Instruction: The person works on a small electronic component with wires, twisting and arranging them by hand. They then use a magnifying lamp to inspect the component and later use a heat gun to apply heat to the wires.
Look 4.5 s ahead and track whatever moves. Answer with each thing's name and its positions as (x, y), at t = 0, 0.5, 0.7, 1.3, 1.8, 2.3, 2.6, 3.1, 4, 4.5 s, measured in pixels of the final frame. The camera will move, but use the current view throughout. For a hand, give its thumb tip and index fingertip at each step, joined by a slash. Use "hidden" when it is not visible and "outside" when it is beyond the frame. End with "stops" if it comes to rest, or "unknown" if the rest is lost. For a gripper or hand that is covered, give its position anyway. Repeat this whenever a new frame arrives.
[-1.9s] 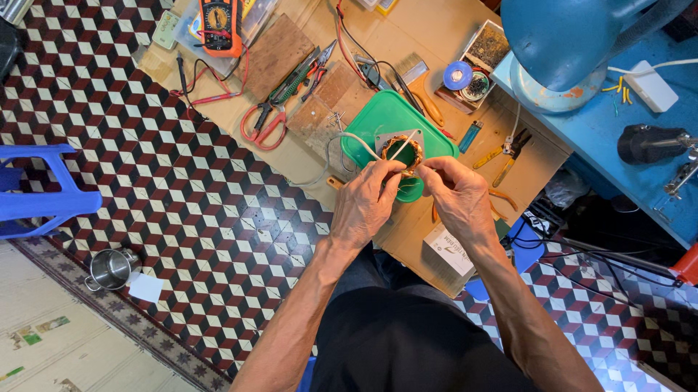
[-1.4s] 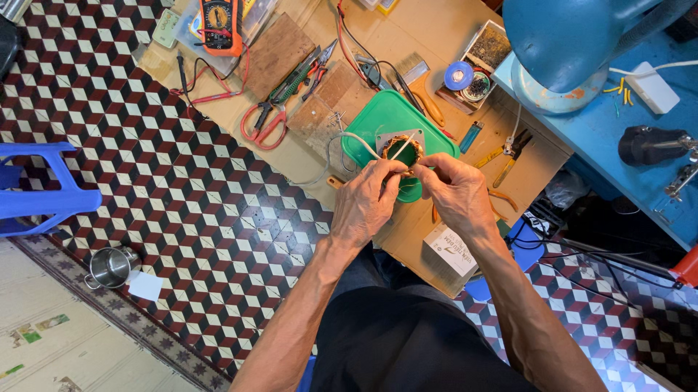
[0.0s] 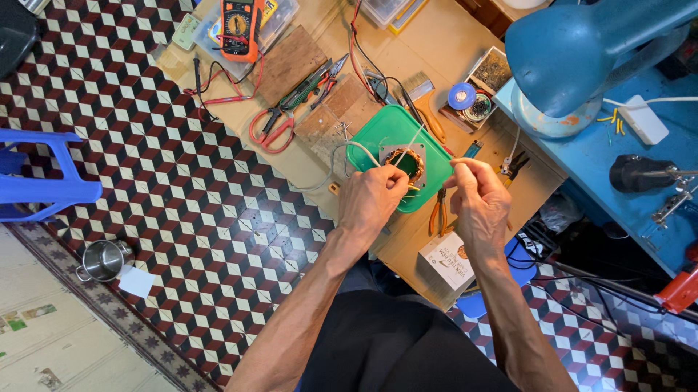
right hand: (462, 166)/(452, 162) (435, 179)/(433, 176) (440, 176)/(440, 173) (429, 179)/(427, 172) (428, 176)/(424, 170) (424, 177)/(422, 171) (420, 178)/(419, 171) (419, 181)/(417, 174) stops

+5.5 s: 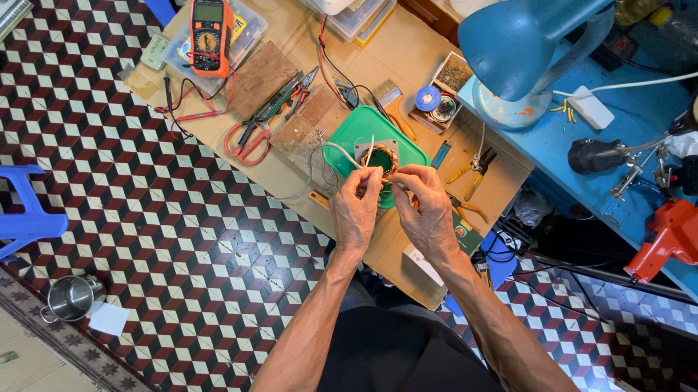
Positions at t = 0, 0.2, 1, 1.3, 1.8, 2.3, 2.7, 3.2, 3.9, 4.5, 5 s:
copper-wound motor stator with wires: (377, 158) (378, 158) (377, 157) (378, 158) (377, 159) (376, 159) (376, 159) (377, 160) (376, 150) (374, 137) (373, 136)
left hand: (380, 172)/(379, 173) (380, 172)/(379, 173) (382, 173)/(380, 173) (381, 172)/(379, 173) (382, 180)/(383, 171) (380, 184)/(381, 173) (382, 183)/(381, 172) (380, 182)/(381, 174) (379, 176)/(381, 167) (376, 152)/(381, 148) (374, 153)/(378, 152)
right hand: (394, 190)/(393, 177) (396, 185)/(394, 176) (394, 176)/(393, 171) (392, 172)/(393, 169) (394, 170)/(391, 173) (390, 172)/(387, 172) (392, 173)/(386, 170) (391, 176)/(388, 172) (391, 167)/(391, 159) (387, 153)/(400, 141) (385, 155)/(398, 143)

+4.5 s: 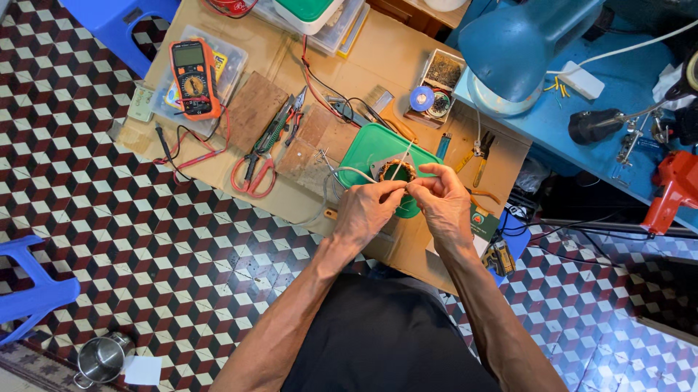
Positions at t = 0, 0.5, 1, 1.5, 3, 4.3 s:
right hand: (411, 186)/(420, 169) (409, 188)/(419, 172) (410, 186)/(417, 172) (419, 183)/(422, 174) (430, 215)/(454, 176) (430, 177)/(426, 163)

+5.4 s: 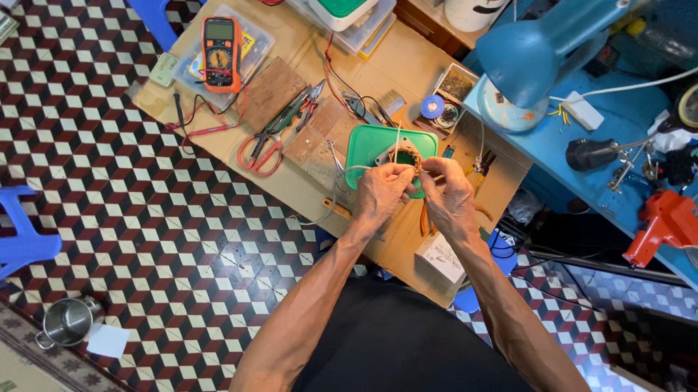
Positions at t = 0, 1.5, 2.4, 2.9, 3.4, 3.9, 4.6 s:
right hand: (422, 174)/(427, 163) (422, 172)/(419, 164) (424, 159)/(422, 165) (426, 158)/(426, 167) (422, 164)/(424, 161) (412, 163)/(414, 162) (422, 171)/(427, 167)

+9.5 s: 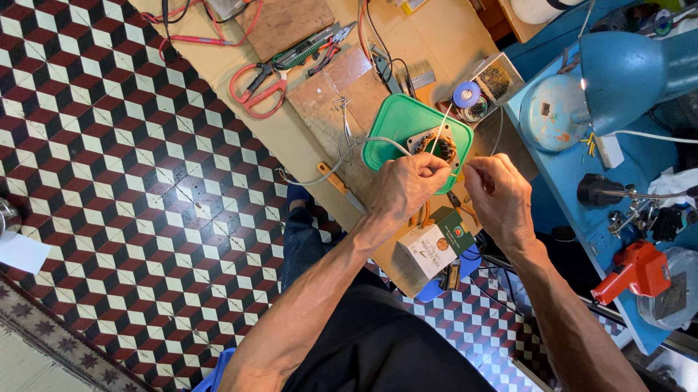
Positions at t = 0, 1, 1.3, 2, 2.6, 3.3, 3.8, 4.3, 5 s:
copper-wound motor stator with wires: (433, 146) (434, 145) (434, 146) (435, 146) (434, 145) (434, 146) (438, 145) (434, 155) (446, 161)
right hand: (465, 170)/(471, 167) (457, 174)/(458, 167) (457, 173)/(458, 169) (475, 156)/(473, 154) (454, 178)/(456, 170) (453, 174)/(455, 169) (475, 180)/(460, 164) (475, 171)/(471, 160) (456, 180)/(438, 170)

